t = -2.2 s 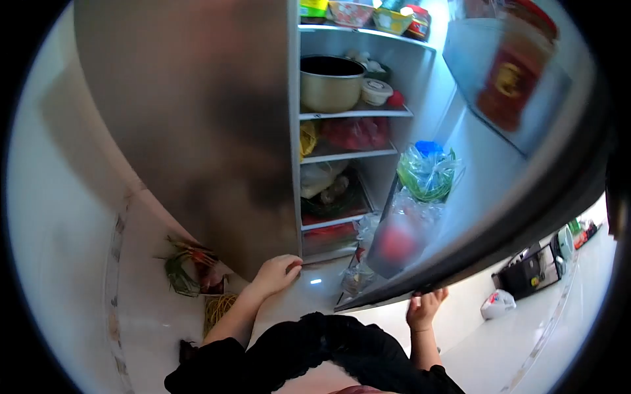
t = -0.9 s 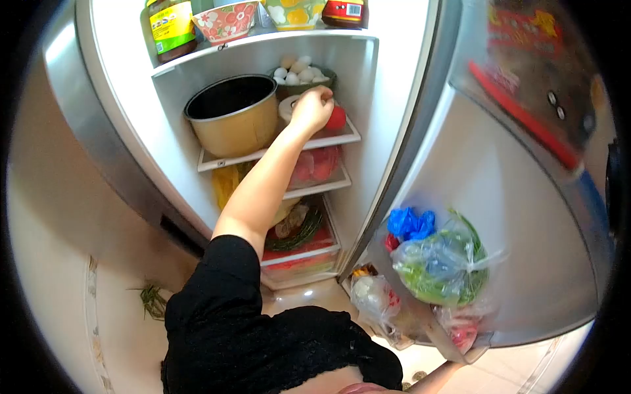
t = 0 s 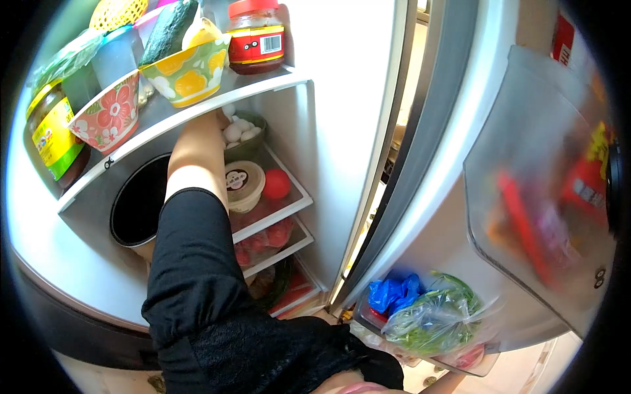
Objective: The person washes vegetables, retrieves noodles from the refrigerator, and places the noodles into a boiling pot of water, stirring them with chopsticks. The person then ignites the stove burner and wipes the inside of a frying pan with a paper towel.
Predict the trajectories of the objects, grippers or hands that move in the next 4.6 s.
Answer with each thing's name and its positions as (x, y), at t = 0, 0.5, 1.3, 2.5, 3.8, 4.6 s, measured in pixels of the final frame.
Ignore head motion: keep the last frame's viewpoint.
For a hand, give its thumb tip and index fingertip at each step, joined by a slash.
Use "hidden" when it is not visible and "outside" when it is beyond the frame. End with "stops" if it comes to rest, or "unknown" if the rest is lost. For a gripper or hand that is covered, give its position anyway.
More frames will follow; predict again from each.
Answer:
beige egg: hidden hidden (211, 140) (359, 349) (347, 351) (357, 359)
beige egg: hidden hidden (241, 151) (365, 364) (345, 365) (357, 374)
white egg: hidden hidden hidden hidden (334, 352) (345, 359)
left hand: (218, 97)/(212, 95) (210, 92)/(205, 92) (198, 135)/(226, 132) (268, 192)/(264, 186) (335, 359)/(340, 337) (264, 262)/(263, 253)
right hand: (478, 341)/(476, 336) (478, 344)/(475, 339) (446, 366)/(441, 368) (370, 344)/(355, 348) (359, 357)/(339, 342) (364, 362)/(350, 350)

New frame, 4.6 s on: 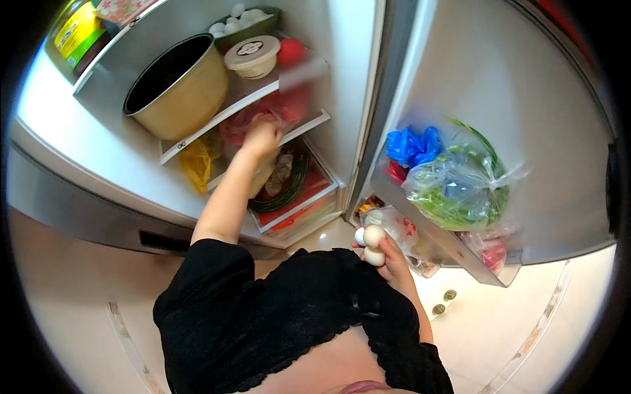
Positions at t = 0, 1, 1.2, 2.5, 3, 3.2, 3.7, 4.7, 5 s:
wide steel refrigerator door: (503, 133) (503, 133) (503, 133) (504, 159) (511, 206) (497, 240) (434, 217) hidden hidden
beige egg: (374, 236) (370, 232) (378, 235) (531, 292) (544, 269) (527, 305) (543, 244) (547, 118) (544, 101)
beige egg: (374, 256) (371, 252) (377, 256) (512, 293) (531, 282) (520, 320) (538, 258) (547, 125) (544, 106)
white egg: (361, 236) (359, 234) (367, 236) (523, 278) (533, 260) (517, 301) (532, 245) (543, 121) (541, 104)
small red tomato: (290, 52) (290, 52) (290, 52) (313, 57) (413, 311) (465, 335) (490, 250) (527, 101) (527, 88)
large red tomato: hidden hidden (273, 109) (311, 38) (427, 314) (469, 342) (494, 261) (528, 110) (527, 93)
left hand: (279, 132)/(278, 124) (279, 119)/(274, 110) (277, 120)/(270, 103) (312, 71)/(318, 45) (412, 318)/(419, 300) (464, 338)/(465, 330) (487, 243)/(494, 249) (525, 97)/(528, 106) (525, 85)/(527, 91)
right hand: (381, 239)/(366, 227) (380, 233)/(367, 227) (385, 236)/(373, 228) (527, 302)/(527, 280) (545, 274)/(539, 256) (529, 304)/(519, 288) (541, 246)/(526, 239) (546, 123)/(541, 122) (543, 105)/(539, 106)

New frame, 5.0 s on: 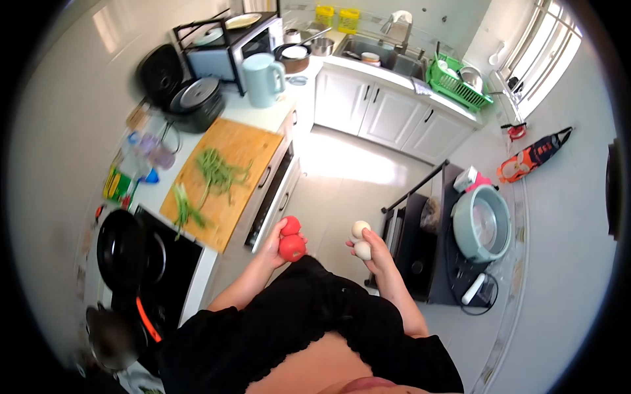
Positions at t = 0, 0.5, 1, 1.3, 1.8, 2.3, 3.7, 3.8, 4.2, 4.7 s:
beige egg: (361, 230) (405, 123) (390, 64) (381, 79) (377, 83) (374, 87) stops
beige egg: (363, 250) (407, 126) hidden hidden hidden (378, 75) stops
white egg: (354, 238) hidden hidden hidden hidden (381, 83) stops
small red tomato: (290, 227) (345, 104) (352, 67) (365, 50) (371, 49) (376, 47) (365, 55) (365, 54) (368, 48) (371, 52)
large red tomato: (292, 247) (348, 108) (355, 64) (368, 47) (375, 47) (379, 46) (376, 50) stops
left hand: (283, 218)/(299, 226) (350, 91)/(352, 99) (355, 55)/(357, 61) (366, 39)/(369, 46) (373, 41)/(375, 46) (374, 38)/(379, 43) (363, 44)/(366, 47) (363, 44)/(365, 47) (373, 41)/(367, 44) (369, 43)/(377, 48)
right hand: (366, 229)/(357, 228) (407, 113)/(404, 117) (389, 59)/(393, 61) (381, 74)/(383, 74) (379, 85)/(384, 88) (393, 46)/(394, 44) (378, 47)/(374, 48) (377, 46)/(373, 48) (374, 48)/(370, 51) (380, 31)/(382, 32)

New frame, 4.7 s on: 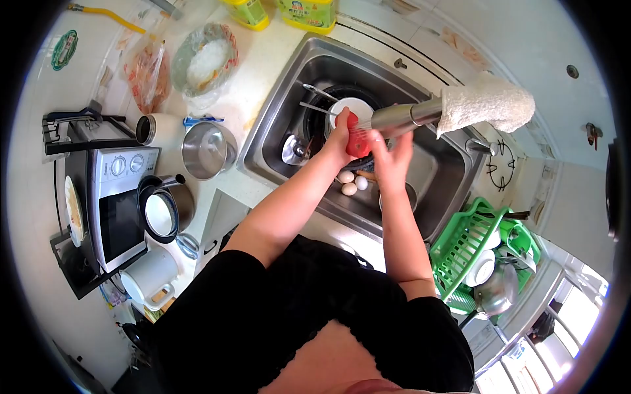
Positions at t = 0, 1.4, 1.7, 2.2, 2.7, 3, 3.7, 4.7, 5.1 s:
small red tomato: (352, 122) (351, 114) (362, 120) (360, 130) (292, 209) (201, 295) (174, 321) hidden hidden
large red tomato: (359, 143) (358, 131) (389, 143) (446, 100) (379, 172) (222, 287) (161, 317) hidden hidden
left hand: (346, 109)/(368, 122) (356, 112)/(357, 107) (373, 125)/(369, 112) (377, 143)/(371, 129) (301, 228)/(290, 200) (204, 299)/(202, 289) (178, 322)/(171, 320) (219, 385)/(220, 384) (209, 387)/(209, 385)
right hand: (369, 130)/(384, 119) (350, 135)/(357, 119) (408, 125)/(398, 123) (446, 90)/(446, 85) (371, 159)/(377, 150) (219, 291)/(214, 276) (168, 317)/(158, 318) (164, 384)/(163, 383) (145, 368)/(142, 369)

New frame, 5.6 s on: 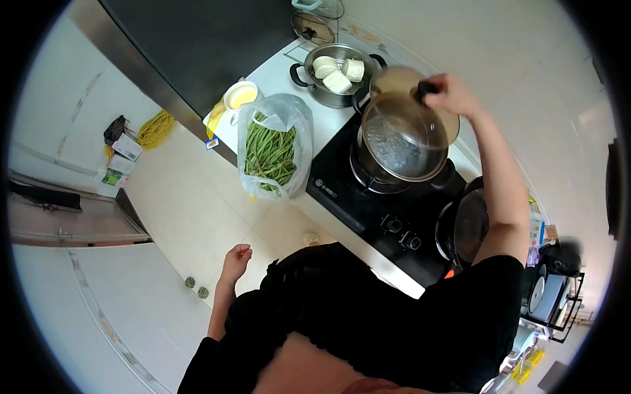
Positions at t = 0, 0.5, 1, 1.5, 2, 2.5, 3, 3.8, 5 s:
amber glass pot lid with black knob: (414, 106) (342, 60) (337, 69) stops
narrow steel freezer door: hidden hidden hidden hidden (106, 75) (108, 52) (82, 75) (100, 60) (98, 47)
left hand: (249, 251)/(248, 248) (235, 250)/(233, 247) (221, 253)/(220, 252) (168, 229)/(170, 228) (122, 173)/(124, 173) (100, 145)/(102, 146) (89, 95)/(86, 91) (95, 90)/(93, 88) (88, 87)/(88, 86)
right hand: (428, 99)/(427, 89) (345, 48)/(356, 42) (338, 60)/(347, 60) (301, 21)/(317, 17) (118, 92)/(120, 82) (116, 77)/(122, 69) (116, 113)/(120, 107) (126, 83)/(130, 79) outside

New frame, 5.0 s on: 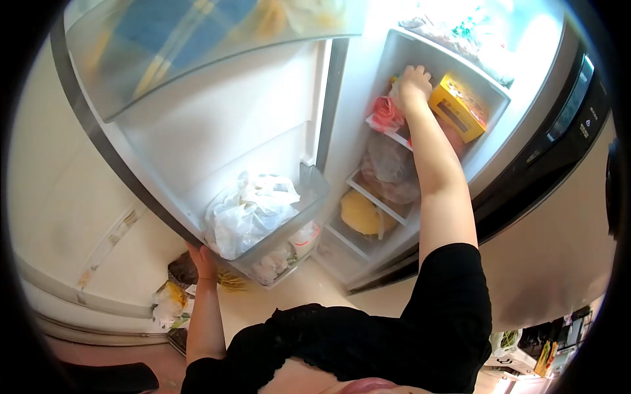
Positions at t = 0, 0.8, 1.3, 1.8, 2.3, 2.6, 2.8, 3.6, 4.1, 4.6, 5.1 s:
narrow steel freezer door: (212, 128) (201, 129) (333, 176) (365, 223) (365, 223) (365, 223) hidden hidden hidden hidden hidden
clear plastic bag of noodles: (402, 92) (417, 231) (426, 388) outside outside (524, 385) (531, 376) (547, 356) (553, 347) (553, 342) (553, 334)
black stove knob: hidden hidden hidden hidden hidden (531, 338) (531, 338) (531, 338) (533, 337) (550, 339) hidden
left hand: (203, 243)/(188, 227) (212, 270)/(191, 249) (361, 361)/(370, 348) outside outside (534, 373)/(534, 371) (534, 371)/(536, 369) (546, 354)/(545, 356) (555, 341)/(553, 345) (567, 336)/(566, 336) (564, 334)/(566, 325)
right hand: (407, 80)/(409, 74) (459, 232)/(464, 219) (454, 391)/(456, 383) outside outside (529, 382)/(529, 381) (537, 372)/(537, 371) (541, 347)/(542, 344) (532, 340)/(534, 336) (548, 343)/(543, 339) (555, 340)/(553, 334)

